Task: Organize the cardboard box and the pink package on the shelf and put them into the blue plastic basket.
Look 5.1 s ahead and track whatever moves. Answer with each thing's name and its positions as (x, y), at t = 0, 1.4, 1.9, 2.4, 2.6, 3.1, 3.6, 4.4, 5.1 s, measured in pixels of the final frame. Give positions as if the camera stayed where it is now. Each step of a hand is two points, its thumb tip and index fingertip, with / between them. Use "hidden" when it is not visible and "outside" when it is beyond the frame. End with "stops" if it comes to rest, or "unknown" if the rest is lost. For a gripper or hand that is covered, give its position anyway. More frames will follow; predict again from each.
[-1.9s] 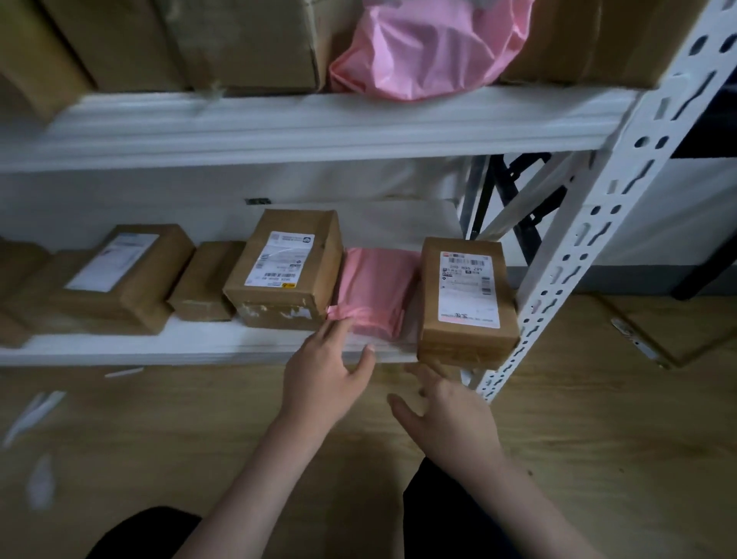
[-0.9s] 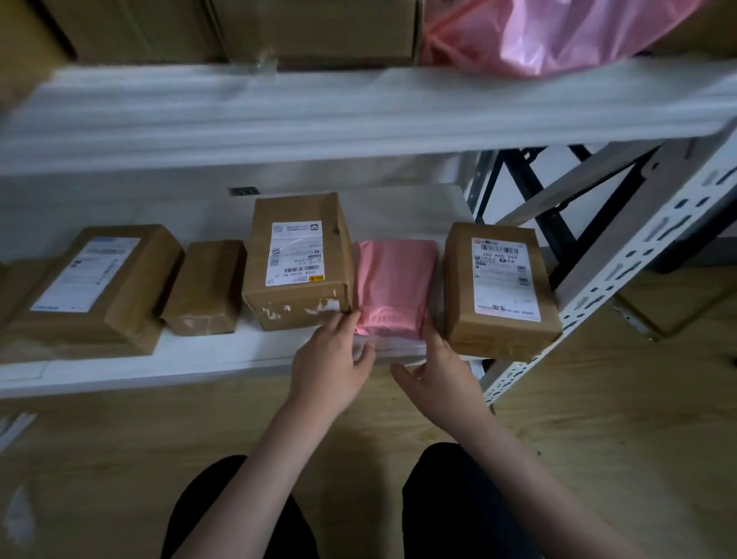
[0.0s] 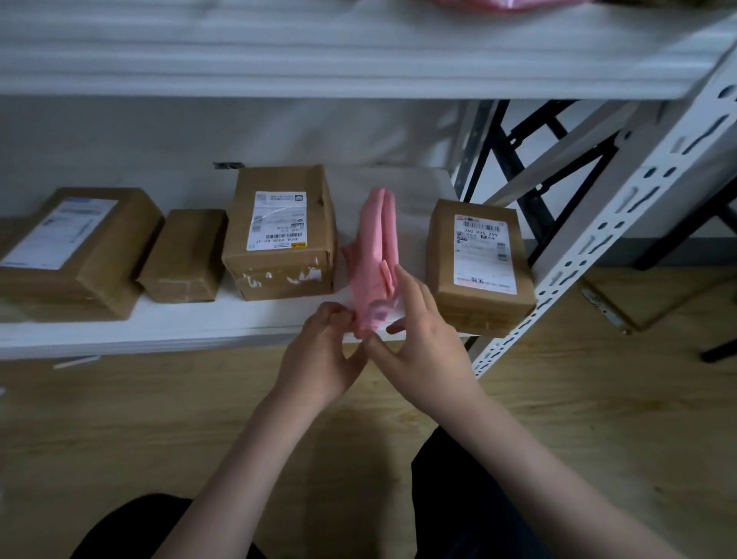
small pink mailer package: (373, 260) (373, 309) (373, 274) (377, 240) (376, 254) (381, 287) (379, 274) stops
large cardboard box with yellow-marked label: (280, 231) (280, 231) (280, 231) (280, 231) (280, 231) (280, 231) (280, 231) (274, 227) (270, 252)
left hand: (366, 344)/(360, 328) (360, 358)/(344, 308) (366, 344)/(339, 300) (365, 328)/(325, 273) (366, 333)/(330, 280) (372, 335)/(346, 294) (291, 339)/(274, 310) (246, 278)/(221, 262) (244, 307)/(229, 269)
right hand: (362, 332)/(393, 263) (368, 377)/(399, 316) (376, 342)/(390, 293) (381, 326)/(403, 268) (377, 332)/(398, 279) (401, 367)/(420, 313) (349, 352)/(357, 312) (285, 285)/(329, 239) (293, 305)/(316, 265)

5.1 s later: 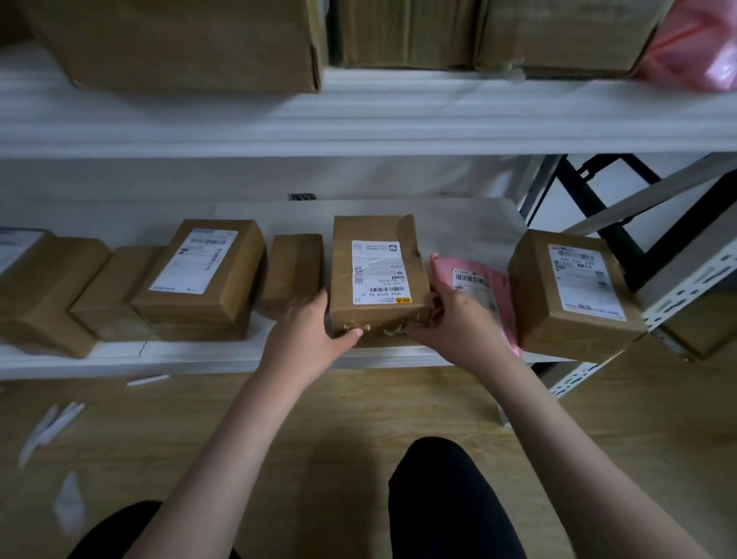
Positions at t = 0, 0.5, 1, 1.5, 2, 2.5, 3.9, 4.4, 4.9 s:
large cardboard box with yellow-marked label: (380, 278) (373, 239) (392, 259) (399, 274) stops
narrow cardboard box with blue-outlined sticker: (291, 273) (291, 273) (291, 273) (291, 273) (291, 273) (291, 273) (284, 314) (287, 311) (269, 307)
left hand: (362, 329)/(344, 294) (351, 319)/(318, 272) (371, 328)/(347, 287) (372, 319)/(350, 307) (260, 341)/(239, 314) (260, 336)/(236, 298) (262, 366)/(249, 313) (282, 375)/(245, 306) (258, 359)/(244, 311)
right hand: (407, 328)/(422, 291) (408, 318)/(439, 255) (419, 327)/(440, 272) (429, 337)/(457, 277) (297, 409)/(317, 338) (290, 349)/(330, 291) (284, 378)/(302, 361) (297, 366)/(309, 332) (279, 381)/(297, 350)

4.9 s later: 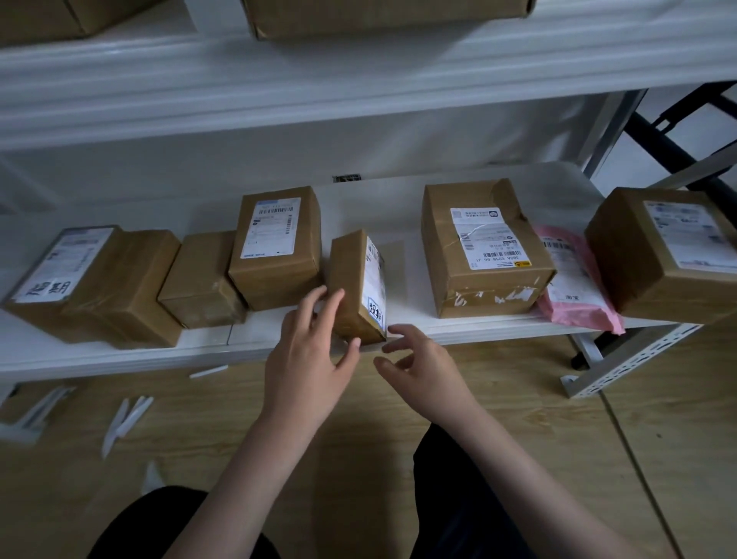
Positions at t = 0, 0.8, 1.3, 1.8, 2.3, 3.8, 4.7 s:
narrow cardboard box with blue-outlined sticker: (357, 287) (368, 291) (373, 238) (558, 229) outside hidden hidden
left hand: (357, 339)/(338, 291) (362, 335)/(339, 289) (367, 308)/(334, 249) (510, 303)/(501, 228) outside unknown
right hand: (376, 360)/(387, 328) (377, 342)/(392, 309) (383, 308)/(408, 247) (524, 294)/(593, 240) outside unknown

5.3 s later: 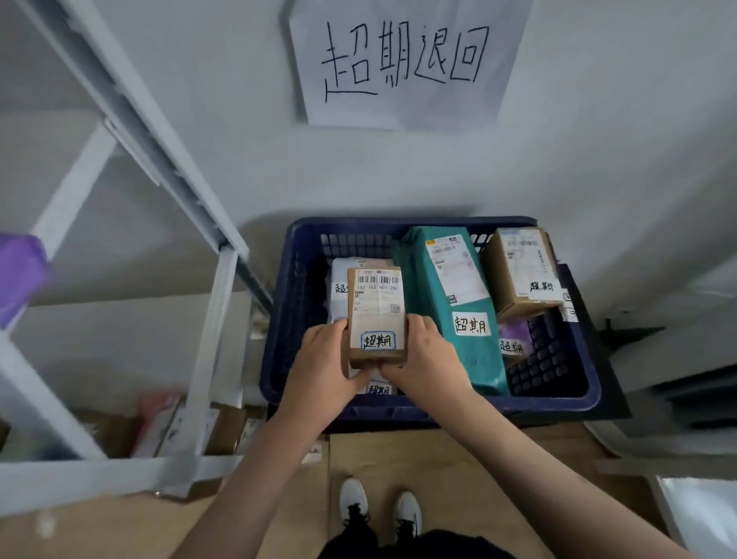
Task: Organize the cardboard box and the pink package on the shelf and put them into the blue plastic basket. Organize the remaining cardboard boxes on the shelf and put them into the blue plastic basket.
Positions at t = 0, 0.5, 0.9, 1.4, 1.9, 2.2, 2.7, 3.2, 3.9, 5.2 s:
narrow cardboard box with blue-outlined sticker: (377, 313) (364, 337) (366, 342) (367, 353) (366, 353) (366, 353) (366, 353) hidden hidden hidden
left hand: (372, 370)/(356, 322) (360, 382)/(345, 342) (364, 388)/(350, 341) (354, 363)/(345, 332) (313, 420)/(273, 373) (241, 541)/(190, 480) outside outside outside outside
right hand: (383, 360)/(399, 329) (369, 381)/(390, 347) (366, 385)/(382, 330) (379, 382)/(383, 332) (365, 400)/(367, 338) (292, 508)/(288, 421) outside outside outside (16, 507)/(46, 471)

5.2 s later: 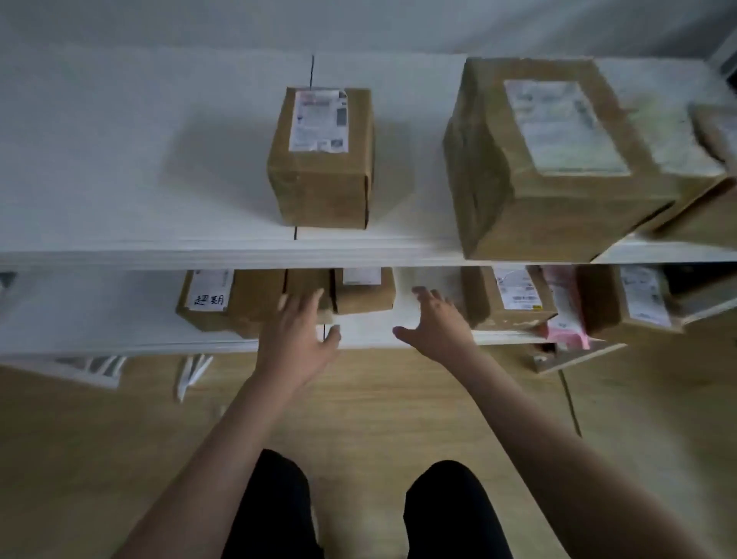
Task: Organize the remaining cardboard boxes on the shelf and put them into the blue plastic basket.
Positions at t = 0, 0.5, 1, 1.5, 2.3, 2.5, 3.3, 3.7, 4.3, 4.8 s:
medium cardboard box with blue-marked label: (364, 289) (363, 268) (372, 274) (369, 278) (435, 295) (439, 298) stops
small cardboard box with red-marked label: (309, 288) (309, 288) (309, 288) (309, 288) (309, 288) (309, 288) (309, 288) (306, 297) stops
left hand: (337, 329)/(320, 294) (357, 304)/(334, 267) (361, 330)/(330, 295) (360, 338)/(330, 301) (419, 335)/(403, 311) (420, 338)/(403, 310) (300, 336)/(279, 311) (297, 335)/(273, 296) (298, 329)/(284, 300) (305, 340)/(286, 305)
right hand: (394, 330)/(414, 289) (367, 313)/(389, 272) (381, 332)/(405, 296) (384, 336)/(404, 298) (447, 347)/(460, 321) (445, 353)/(461, 327) (323, 342)/(342, 302) (314, 340)/(332, 302) (308, 344)/(329, 309) (312, 340)/(325, 306)

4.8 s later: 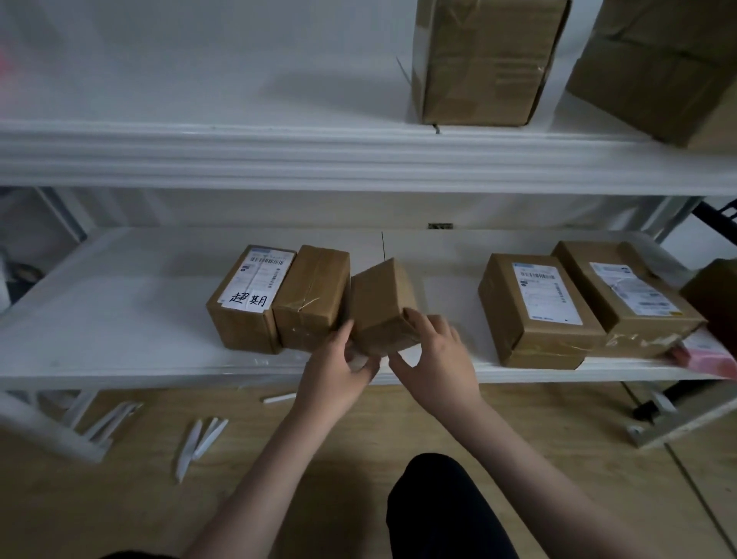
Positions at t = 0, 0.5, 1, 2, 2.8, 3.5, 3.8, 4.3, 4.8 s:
small cardboard box with red-marked label: (382, 307) (376, 309) (387, 309) (401, 271) (416, 310) (471, 312) stops
left hand: (381, 353)/(354, 311) (373, 350)/(352, 325) (389, 360)/(386, 351) (378, 341)/(360, 283) (397, 359)/(381, 303) (446, 344)/(437, 320) (371, 357)/(368, 340) (277, 349)/(256, 325) (292, 325)/(281, 322)
right hand: (391, 351)/(406, 309) (392, 341)/(417, 301) (406, 339)/(414, 310) (415, 329)/(439, 280) (427, 358)/(451, 315) (470, 374)/(493, 347) (398, 386)/(405, 357) (331, 368)/(345, 324) (318, 346)/(339, 306)

